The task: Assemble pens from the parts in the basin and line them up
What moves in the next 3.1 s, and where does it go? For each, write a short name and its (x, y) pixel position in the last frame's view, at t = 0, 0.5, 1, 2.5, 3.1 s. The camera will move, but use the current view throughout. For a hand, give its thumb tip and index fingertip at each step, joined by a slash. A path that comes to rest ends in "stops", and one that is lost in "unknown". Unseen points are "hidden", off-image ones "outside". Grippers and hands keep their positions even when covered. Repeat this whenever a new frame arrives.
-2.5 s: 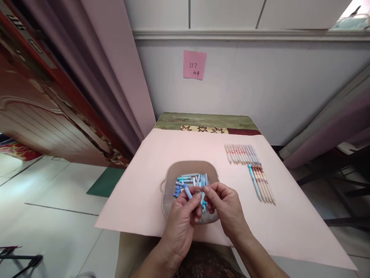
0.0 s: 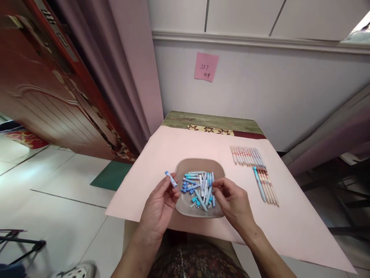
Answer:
light blue pen barrel: (171, 179) (195, 189) (198, 191) (181, 184) (193, 187)
left hand: (173, 179)/(175, 175) (191, 188)/(193, 187) (197, 190)/(198, 190) (178, 183)/(180, 182) (190, 185)/(192, 185)
right hand: (216, 188)/(213, 187) (209, 195)/(207, 194) (207, 196)/(205, 195) unknown

